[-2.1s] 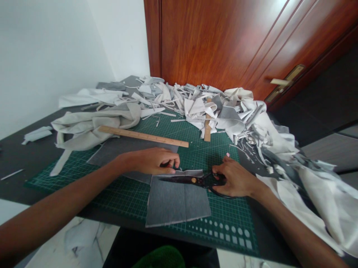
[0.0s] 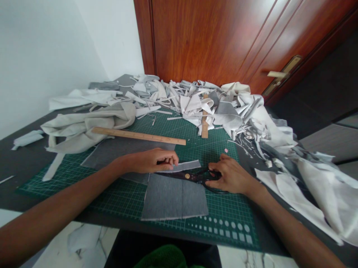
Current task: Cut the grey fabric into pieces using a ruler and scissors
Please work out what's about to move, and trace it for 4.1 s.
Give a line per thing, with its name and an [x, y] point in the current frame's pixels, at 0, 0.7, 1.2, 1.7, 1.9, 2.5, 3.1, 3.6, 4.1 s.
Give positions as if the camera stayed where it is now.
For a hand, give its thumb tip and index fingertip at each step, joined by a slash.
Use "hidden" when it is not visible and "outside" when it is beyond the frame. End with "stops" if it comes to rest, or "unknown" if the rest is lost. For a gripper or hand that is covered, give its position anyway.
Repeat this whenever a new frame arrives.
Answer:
black tailor scissors: [189, 176] [189, 177] [188, 177] [182, 176] [180, 175] [178, 175] [178, 175] [194, 165] [208, 152]
thin grey fabric strip: [181, 167] [180, 167] [180, 168] [177, 166] [176, 165] [176, 165] [176, 164] [169, 138] [172, 134]
left hand: [174, 169]/[174, 170] [174, 170]/[173, 171] [175, 174]/[165, 172] [173, 169]/[162, 167] [173, 169]/[162, 167] [170, 165]/[162, 168] [171, 165]/[162, 168] [166, 139]/[161, 143] [163, 137]/[167, 141]
right hand: [204, 183]/[214, 179] [205, 183]/[216, 181] [206, 183]/[215, 181] [199, 182]/[209, 180] [197, 181]/[207, 180] [193, 183]/[205, 180] [194, 183]/[207, 182] [210, 171]/[221, 171] [223, 159]/[232, 161]

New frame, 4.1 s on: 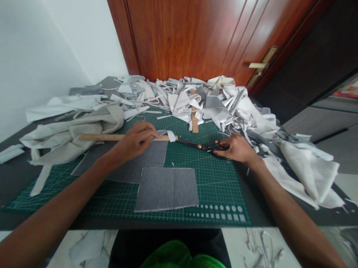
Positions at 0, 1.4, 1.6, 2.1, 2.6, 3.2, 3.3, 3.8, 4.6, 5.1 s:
black tailor scissors: [200, 147] [203, 141] [203, 141] [205, 139] [205, 139] [205, 139] [204, 139] [204, 139] [205, 139] [213, 135]
small grey fabric rectangle: [167, 188] [170, 186] [173, 176] [174, 166] [188, 167] [191, 162] [191, 162] [194, 162] [192, 163] [181, 119]
left hand: [153, 137]/[158, 140] [175, 170]/[181, 163] [174, 161]/[178, 151] [173, 150]/[174, 141] [174, 160]/[175, 132] [168, 148]/[172, 143] [169, 150]/[174, 143] [174, 162]/[187, 156] [193, 166]/[189, 167] [190, 120]/[186, 120]
right hand: [214, 150]/[223, 151] [219, 145]/[221, 143] [219, 145]/[220, 142] [211, 143]/[210, 136] [204, 151]/[203, 134] [222, 140]/[219, 138] [224, 142]/[222, 141] [219, 147]/[219, 142] [222, 145]/[222, 143] [220, 142]/[225, 145]

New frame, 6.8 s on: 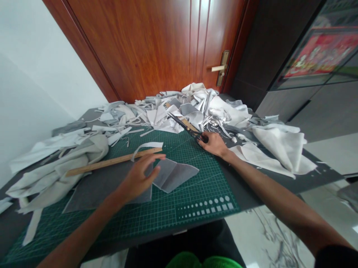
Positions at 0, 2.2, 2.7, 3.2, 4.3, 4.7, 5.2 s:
black tailor scissors: [189, 130] [202, 156] hidden hidden [197, 160] stops
small grey fabric rectangle: [173, 174] [166, 183] stops
left hand: [162, 167]/[166, 157] [174, 161]/[179, 161] [178, 162]/[181, 162] stops
right hand: [198, 140]/[202, 142] [213, 159]/[217, 152] unknown

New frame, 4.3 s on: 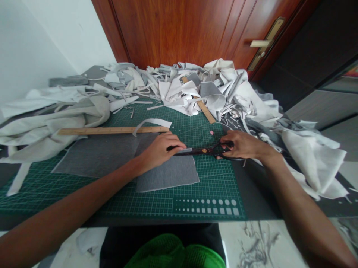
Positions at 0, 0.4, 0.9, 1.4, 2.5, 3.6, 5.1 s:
left hand: [185, 148]/[187, 151] [185, 148]/[187, 150] [185, 149]/[187, 151] [186, 149]/[187, 151] [187, 151]/[188, 151] [189, 152]/[189, 153] [176, 151]/[179, 151]

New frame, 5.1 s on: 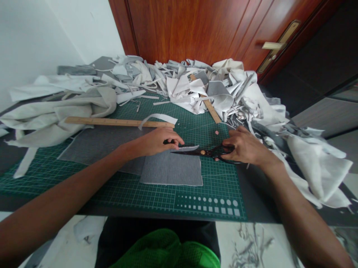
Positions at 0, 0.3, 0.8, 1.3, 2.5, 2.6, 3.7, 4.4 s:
black tailor scissors: [203, 153] [203, 152] [203, 153] [200, 154] [195, 154] [195, 154] [195, 154] [189, 155]
right hand: [218, 156]/[228, 153] [218, 156]/[230, 154] [217, 159]/[231, 156] [213, 162]/[226, 156] [208, 162]/[220, 157] [208, 162]/[220, 157] [208, 162]/[221, 158] [201, 165]/[217, 159]

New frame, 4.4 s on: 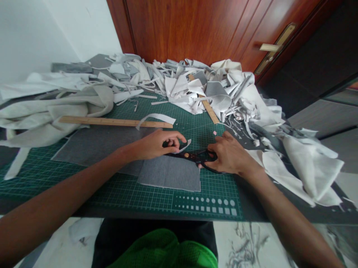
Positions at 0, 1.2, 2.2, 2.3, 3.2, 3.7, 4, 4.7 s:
black tailor scissors: [187, 156] [187, 156] [196, 158] [196, 158] [189, 157] [186, 156] [186, 156] [193, 149]
small grey fabric rectangle: [170, 172] [172, 172] [178, 179] [178, 180] [175, 179] [173, 177] stops
thin grey fabric strip: [182, 149] [178, 151] [182, 154] [183, 155] [182, 152] [181, 149] [181, 148] [169, 128]
left hand: [180, 151]/[184, 145] [166, 150]/[172, 149] [175, 154]/[181, 157] [175, 154]/[181, 157] [175, 151]/[181, 156] [171, 148]/[177, 152] [171, 147]/[176, 152] [160, 118]/[168, 119]
right hand: [199, 165]/[214, 160] [200, 165]/[214, 159] [212, 161]/[222, 157] [212, 160]/[222, 157] [201, 166]/[215, 160] [197, 165]/[213, 162] [198, 164]/[212, 163] [206, 156]/[219, 155]

